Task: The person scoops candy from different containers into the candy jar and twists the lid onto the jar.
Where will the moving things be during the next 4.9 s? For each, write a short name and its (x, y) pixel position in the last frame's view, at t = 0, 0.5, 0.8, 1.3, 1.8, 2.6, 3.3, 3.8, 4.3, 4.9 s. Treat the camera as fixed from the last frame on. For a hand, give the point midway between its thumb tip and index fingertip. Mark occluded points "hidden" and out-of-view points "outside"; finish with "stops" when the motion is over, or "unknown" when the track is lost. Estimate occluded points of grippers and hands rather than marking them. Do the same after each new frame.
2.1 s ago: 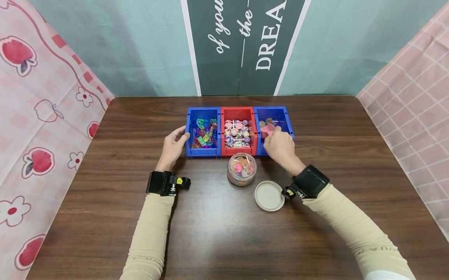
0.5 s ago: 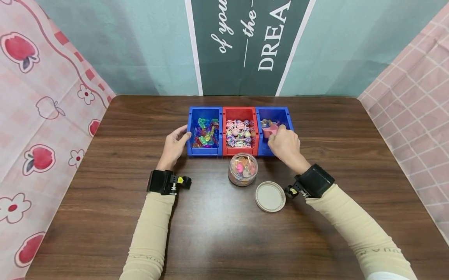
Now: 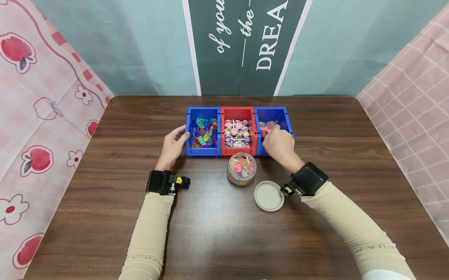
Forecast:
pink plastic scoop: (269, 129) (269, 131) (270, 130) (269, 130) (269, 129) (270, 127) (274, 128) (279, 129) (282, 138) (274, 161)
small bunch of translucent lollipop candies: hidden hidden hidden hidden hidden (265, 121) (267, 120) (268, 120) (266, 128) (256, 158)
right hand: (278, 133) (280, 134) (280, 135) (280, 132) (277, 138) (279, 136) (283, 137) (291, 141) (298, 148) (293, 168)

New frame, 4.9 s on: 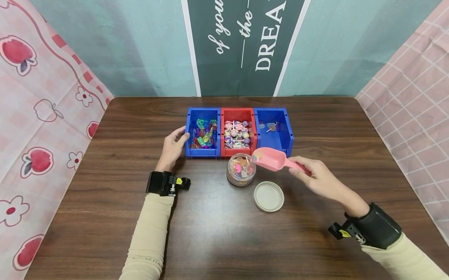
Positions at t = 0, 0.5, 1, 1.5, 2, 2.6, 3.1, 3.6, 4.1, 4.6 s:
pink plastic scoop: (274, 160) (270, 164) (270, 164) (269, 164) (270, 164) (272, 165) (276, 162) (278, 159) (285, 147) (279, 139)
small bunch of translucent lollipop candies: (256, 158) (252, 162) (251, 165) (246, 167) (245, 168) (245, 168) (245, 168) (245, 168) hidden hidden
right hand: (293, 167) (290, 170) (290, 169) (290, 169) (291, 168) (294, 170) (298, 168) (302, 164) (306, 152) (296, 142)

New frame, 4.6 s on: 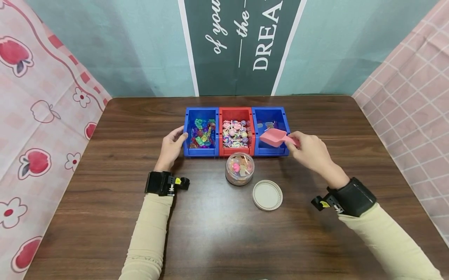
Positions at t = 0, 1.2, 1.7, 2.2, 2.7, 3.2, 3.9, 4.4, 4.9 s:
round beige jar lid: (267, 195) (267, 195) (267, 195) (267, 195) (267, 195) (266, 195) (265, 191) (266, 175) (267, 162)
left hand: (189, 129) (196, 123) (235, 153) (241, 165) stops
right hand: (294, 140) (289, 149) (295, 154) (300, 165) (272, 194) (269, 199) (270, 193) (271, 174) (271, 160)

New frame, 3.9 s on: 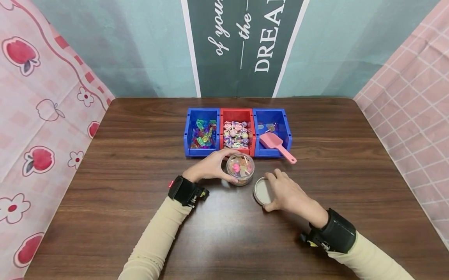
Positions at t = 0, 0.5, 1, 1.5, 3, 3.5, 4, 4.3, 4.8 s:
round beige jar lid: (265, 191) (267, 175) (267, 163) (261, 155) (240, 164) stops
right hand: (270, 193) (272, 175) (271, 161) (269, 153) (241, 165) stops

